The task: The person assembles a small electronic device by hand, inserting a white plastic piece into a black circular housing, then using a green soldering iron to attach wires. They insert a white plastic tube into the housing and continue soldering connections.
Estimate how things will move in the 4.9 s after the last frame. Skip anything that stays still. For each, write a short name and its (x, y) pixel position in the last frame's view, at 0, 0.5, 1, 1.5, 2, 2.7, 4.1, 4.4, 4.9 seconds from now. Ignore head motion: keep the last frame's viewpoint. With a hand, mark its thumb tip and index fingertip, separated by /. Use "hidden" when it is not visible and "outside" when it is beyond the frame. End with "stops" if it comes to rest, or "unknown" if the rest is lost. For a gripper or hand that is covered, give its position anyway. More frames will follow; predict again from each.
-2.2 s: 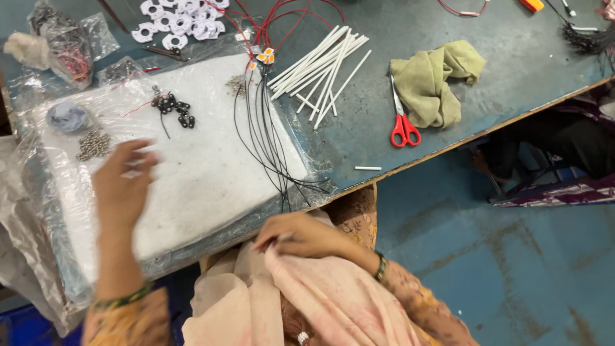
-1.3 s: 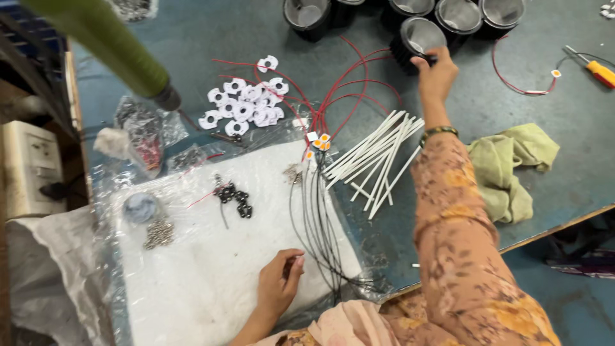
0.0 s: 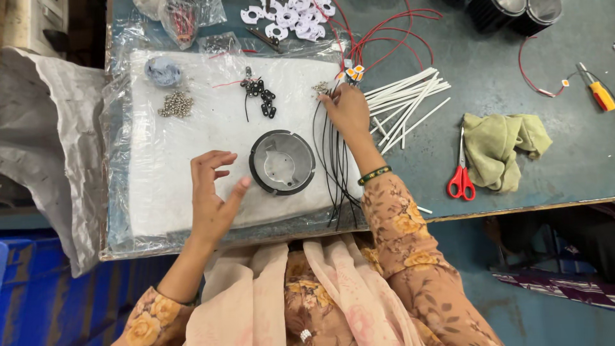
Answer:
LED chip with red and black wires: hidden (379, 87) (308, 197) (307, 215) (322, 203) (314, 196) (240, 181) (222, 172) (214, 151)
white plastic LED holder: hidden hidden hidden hidden hidden (293, 160) (241, 181) (221, 170) (214, 150)
left hand: (250, 181)/(232, 157) (305, 139)/(294, 98) (264, 204)/(265, 206) (297, 14)/outside (291, 29)/(289, 20) (285, 163)/(284, 143) (235, 182)/(237, 176) (214, 175)/(214, 170) (207, 155)/(206, 150)
right hand: (316, 92)/(334, 94) (413, 114)/(399, 113) (331, 192)/(327, 187) (320, 216)/(318, 209) (335, 207)/(335, 200) (326, 197)/(324, 197) (271, 154)/(265, 139) (215, 96)/(210, 84) (189, 61)/(185, 54)

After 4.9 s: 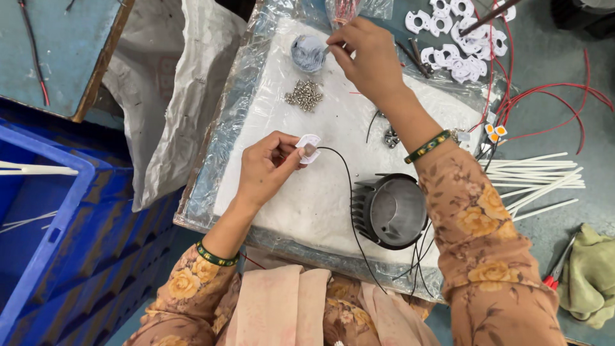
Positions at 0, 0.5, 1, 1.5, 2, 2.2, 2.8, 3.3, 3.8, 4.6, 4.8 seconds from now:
LED chip with red and black wires: (308, 149) (309, 151) (309, 151) (309, 151) (309, 151) (309, 152) (310, 153) (309, 152) (308, 151) (348, 184) (360, 200)
white plastic LED holder: (308, 148) (309, 151) (309, 150) (309, 150) (309, 150) (309, 151) (310, 152) (309, 151) (308, 150) (348, 184) (359, 201)
small paste applicator strip: hidden hidden hidden hidden hidden hidden (319, 59) (331, 46) (333, 58) (374, 193) (378, 201)
left hand: (301, 150)/(300, 143) (301, 153)/(300, 145) (301, 152)/(299, 144) (301, 152)/(299, 145) (301, 153)/(300, 145) (301, 152)/(300, 145) (302, 153)/(301, 145) (302, 152)/(300, 145) (301, 152)/(299, 145) (337, 182)/(343, 172) (348, 198)/(355, 185)
right hand: (329, 45)/(330, 37) (333, 47)/(331, 45) (330, 51)/(328, 50) (330, 49)/(327, 45) (339, 40)/(335, 40) (335, 44)/(332, 42) (331, 59)/(328, 58) (345, 33)/(340, 30) (347, 44)/(342, 41) (397, 196)/(395, 187) (400, 205)/(398, 196)

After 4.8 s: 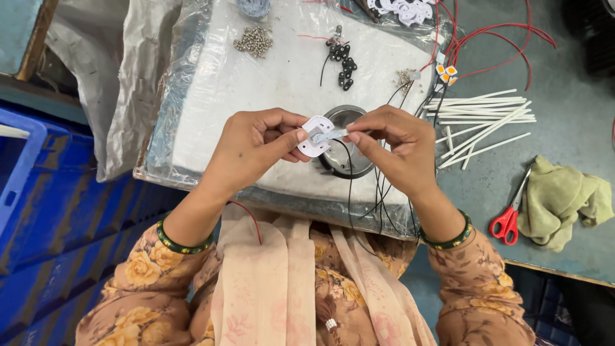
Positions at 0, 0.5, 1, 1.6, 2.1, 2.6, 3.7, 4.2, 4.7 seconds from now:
LED chip with red and black wires: (316, 136) (322, 143) (316, 139) (289, 140) (290, 138) (342, 168) (338, 155) (328, 151) (330, 149)
white plastic LED holder: (315, 136) (321, 143) (316, 139) (289, 141) (290, 138) (342, 168) (344, 156) (332, 152) (333, 149)
small paste applicator strip: (333, 135) (337, 140) (339, 129) (282, 2) hidden hidden hidden hidden hidden
left hand: (302, 132)/(311, 124) (308, 138)/(317, 132) (305, 136)/(313, 128) (276, 138)/(285, 132) (276, 136)/(286, 128) (331, 164)/(339, 155) (320, 166)/(325, 162) (310, 167)/(312, 165) (319, 164)/(318, 161)
right hand: (354, 136)/(352, 127) (357, 142)/(357, 135) (362, 132)/(362, 122) outside (308, 48)/(310, 39) (362, 180)/(355, 169) (365, 146)/(346, 145) (334, 137)/(338, 126) (334, 133)/(341, 112)

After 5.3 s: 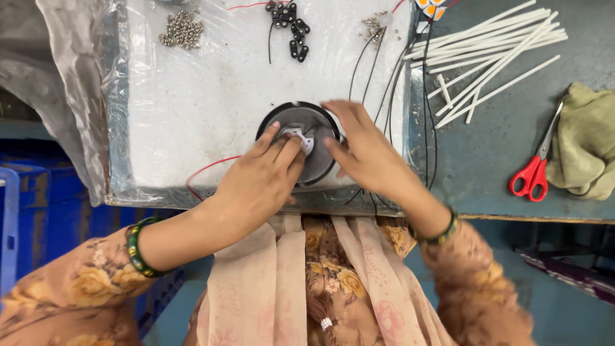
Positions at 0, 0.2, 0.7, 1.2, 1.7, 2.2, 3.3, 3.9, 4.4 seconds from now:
left hand: (293, 199)/(297, 150) (285, 178)/(296, 151) (283, 184)/(296, 155) (281, 182)/(293, 156) (280, 175)/(289, 154) (282, 175)/(291, 156) (280, 175)/(296, 152) (285, 174)/(301, 150) (285, 172)/(298, 153)
right hand: (326, 142)/(322, 106) (341, 161)/(338, 124) (352, 168)/(352, 142) (334, 169)/(345, 134) (334, 167)/(346, 134) (333, 167)/(346, 134) (384, 47)/(387, 46) (355, 112)/(355, 110) (325, 158)/(328, 149)

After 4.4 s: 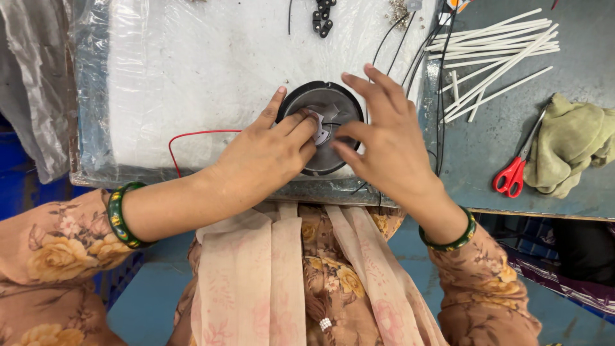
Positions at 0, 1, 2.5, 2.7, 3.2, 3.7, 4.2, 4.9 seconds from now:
green electric screwdriver: hidden hidden hidden (529, 109) (515, 107) (509, 110) (492, 123) (486, 124)
left hand: (292, 159)/(306, 139) (296, 154)/(306, 140) (287, 151)/(305, 133) (289, 150)/(306, 130) (291, 149)/(309, 129) (292, 150)/(308, 131) (294, 150)/(306, 130) (295, 147)/(307, 131)
right hand: (337, 146)/(343, 138) (332, 135)/(335, 125) unknown

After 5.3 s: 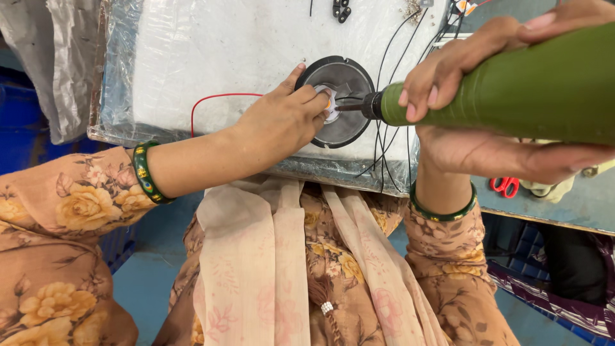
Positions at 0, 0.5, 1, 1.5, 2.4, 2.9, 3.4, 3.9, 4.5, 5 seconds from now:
green electric screwdriver: (502, 88) (501, 92) (508, 99) (516, 116) (503, 106) (499, 106) (597, 163) (576, 195) (570, 138) (545, 133)
left hand: (307, 127)/(317, 112) (307, 125)/(320, 111) (305, 128)/(321, 113) (306, 125)/(320, 114) (308, 125)/(317, 117) (307, 125)/(319, 115) (334, 123)/(347, 88) (396, 10)/(396, 4) (344, 61)/(338, 51) (283, 86)/(279, 81)
right hand: (598, 183)/(503, 41) (601, 179)/(516, 37) outside/(568, 30) outside/(529, 100) outside/(556, 44) (601, 194)/(525, 50) outside outside/(603, 173) outside/(580, 120) outside/(539, 110)

